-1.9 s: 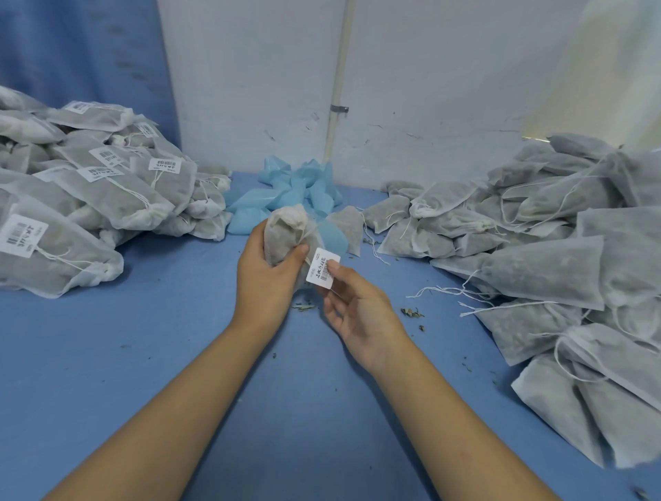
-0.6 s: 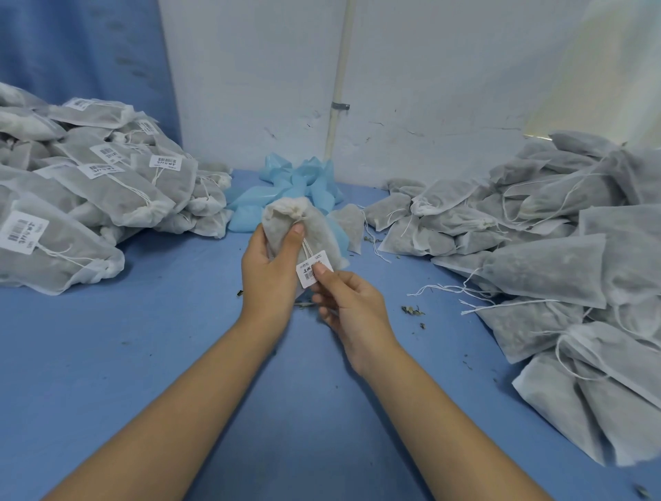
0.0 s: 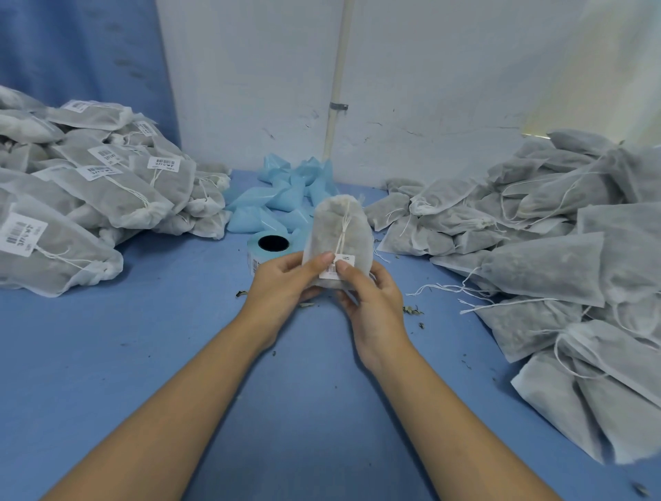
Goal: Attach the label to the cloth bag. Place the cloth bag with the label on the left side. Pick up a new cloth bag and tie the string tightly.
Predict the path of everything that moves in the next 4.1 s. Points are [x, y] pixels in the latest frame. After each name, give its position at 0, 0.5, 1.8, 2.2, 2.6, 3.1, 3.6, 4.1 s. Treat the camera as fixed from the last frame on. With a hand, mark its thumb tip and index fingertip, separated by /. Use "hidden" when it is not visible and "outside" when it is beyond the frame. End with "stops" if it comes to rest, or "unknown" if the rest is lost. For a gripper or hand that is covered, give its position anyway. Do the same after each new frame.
white drawstring cloth bag: [339, 240] [338, 243] [132, 251] stops
white barcode label: [337, 267] [337, 265] [129, 228] stops
white drawstring cloth bag: [543, 269] [543, 269] [543, 269] [543, 269] [528, 244] [374, 218] [395, 234] [365, 258]
left hand: [335, 252]/[335, 258] [326, 254]/[334, 258] [446, 253]/[457, 252] [504, 286]/[524, 245] [481, 246]/[491, 226] [358, 228]/[362, 247] [370, 255]/[377, 268] [358, 267]/[371, 276]
right hand: [337, 262]/[342, 255] [348, 257]/[346, 260] [408, 264]/[402, 252] unknown

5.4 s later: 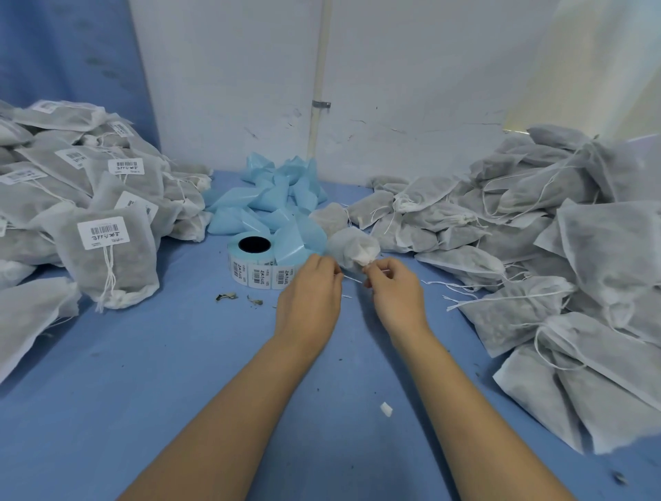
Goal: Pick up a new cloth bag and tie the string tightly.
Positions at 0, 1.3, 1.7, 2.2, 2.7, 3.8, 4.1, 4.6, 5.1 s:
white drawstring cloth bag: [352, 248] [343, 257] [346, 264] [349, 257] [348, 256] [350, 261] [349, 264] [344, 246] [336, 248]
left hand: [336, 266]/[331, 270] [353, 267]/[353, 276] [330, 255]/[335, 265] [331, 256]/[335, 261] [344, 259]/[348, 264] [339, 261]/[347, 256] [334, 293]/[350, 260] [330, 251]/[333, 247] [297, 242]/[309, 214]
right hand: [370, 268]/[366, 276] [368, 261]/[362, 246] [358, 260]/[359, 257] [340, 275]/[342, 278] [358, 265]/[355, 266] [373, 256]/[376, 258] [381, 253]/[382, 258] [384, 261]/[384, 261] [348, 263]/[358, 263]

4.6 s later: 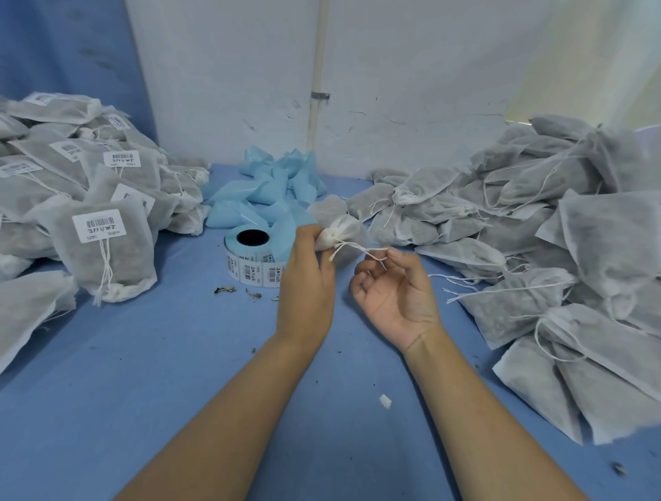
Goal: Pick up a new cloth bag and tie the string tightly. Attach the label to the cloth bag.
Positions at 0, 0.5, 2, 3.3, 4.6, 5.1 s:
white drawstring cloth bag: [342, 238] [334, 240] [284, 286] [290, 294] [290, 259] [277, 225]
white barcode label: hidden hidden hidden [316, 270] [335, 252] [300, 252]
roll of barcode labels on blue backing: [253, 253] [253, 253] [249, 240] [239, 243] stops
left hand: [328, 243]/[331, 239] [295, 234]/[307, 206] [264, 265]/[269, 271] [275, 285]/[300, 273] [282, 256]/[284, 231] [274, 229]/[252, 197]
right hand: [383, 253]/[383, 253] [347, 255]/[357, 256] [329, 264]/[325, 265] [327, 264]/[321, 257] [343, 254]/[350, 235] [308, 259]/[315, 249]

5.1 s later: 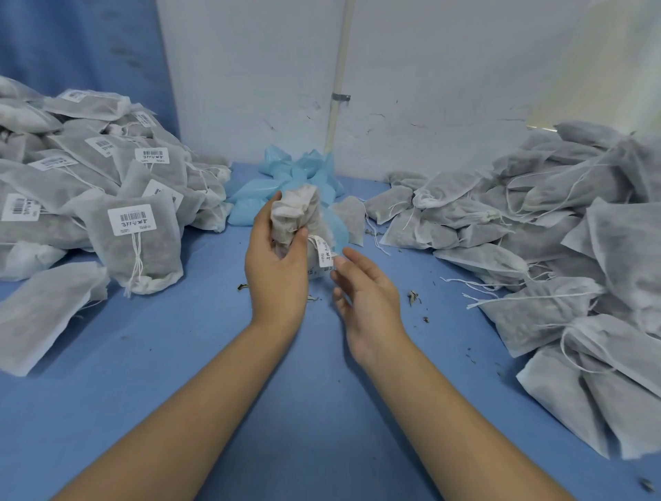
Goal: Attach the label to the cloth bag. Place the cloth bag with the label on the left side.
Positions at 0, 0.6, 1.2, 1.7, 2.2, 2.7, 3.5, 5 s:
white drawstring cloth bag: [303, 224] [315, 220] [347, 234] [355, 235] [149, 85] hidden hidden hidden
white barcode label: [323, 252] [328, 256] [345, 262] [347, 255] hidden hidden hidden hidden
white drawstring cloth bag: hidden hidden hidden hidden [438, 232] [438, 232] [438, 232] [409, 253]
left hand: [300, 228]/[279, 196] [313, 224]/[302, 198] [338, 234]/[330, 223] [341, 256]/[345, 256] [277, 191]/[250, 187] [336, 231]/[352, 226] [360, 243]/[377, 238] [365, 271]/[376, 265]
right hand: [331, 259]/[339, 250] [319, 261]/[318, 268] [342, 251]/[348, 245] [357, 244]/[354, 244] [357, 247]/[354, 252] [379, 260]/[386, 244] [428, 240]/[428, 225] [400, 248]/[396, 253]

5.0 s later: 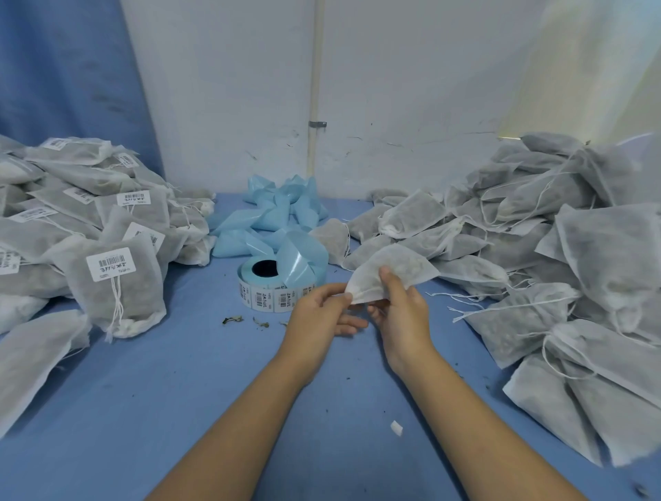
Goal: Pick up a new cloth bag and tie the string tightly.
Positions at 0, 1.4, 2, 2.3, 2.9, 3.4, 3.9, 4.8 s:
white drawstring cloth bag: [389, 273] [365, 260] [355, 261] [352, 266] [357, 273] [355, 277] [351, 275] [350, 283]
left hand: [348, 294]/[358, 287] [354, 306]/[362, 285] [342, 291]/[338, 293] [351, 292]/[355, 304] [355, 296]/[361, 304] [332, 276]/[337, 287] [334, 279]/[344, 287] [335, 289]/[340, 296]
right hand: [381, 269]/[377, 274] [359, 287]/[355, 285] [370, 283]/[371, 295] [366, 299]/[359, 264] [369, 279]/[367, 268] [343, 295]/[336, 296] [346, 286]/[346, 290] [381, 271]/[377, 275]

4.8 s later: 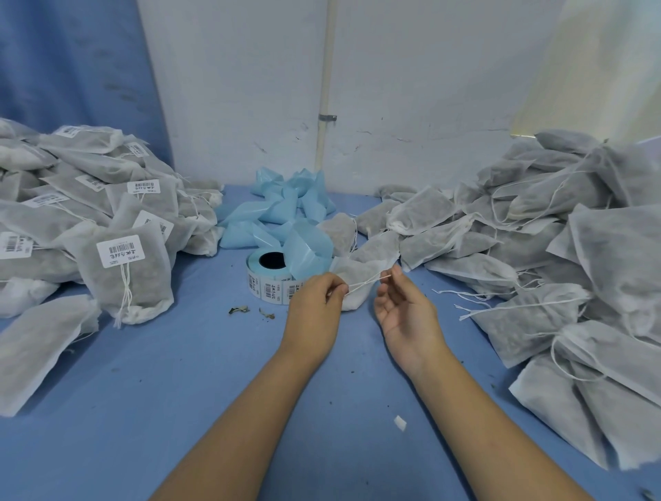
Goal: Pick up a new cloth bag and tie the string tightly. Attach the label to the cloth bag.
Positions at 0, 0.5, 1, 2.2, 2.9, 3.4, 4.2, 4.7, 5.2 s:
white drawstring cloth bag: [356, 277] [364, 278] [339, 261] [315, 255] [283, 300] [298, 297] [307, 311] [307, 307] [294, 270]
roll of barcode labels on blue backing: [273, 275] [273, 275] [273, 275] [273, 275] [273, 275] [266, 263] [264, 268] [264, 268] hidden
left hand: [342, 283]/[346, 290] [348, 295]/[353, 286] [300, 259]/[305, 240] [323, 255]/[324, 246] [259, 284]/[277, 257] [282, 284]/[303, 271] [296, 306]/[325, 292] [294, 301]/[322, 278] [292, 274]/[290, 244]
right hand: [388, 266]/[384, 270] [388, 272]/[384, 273] [359, 274]/[371, 276] [336, 277]/[343, 267] [327, 289]/[318, 258] [348, 275]/[344, 276] [325, 283]/[320, 273] [355, 267]/[350, 262] [357, 273]/[362, 259]

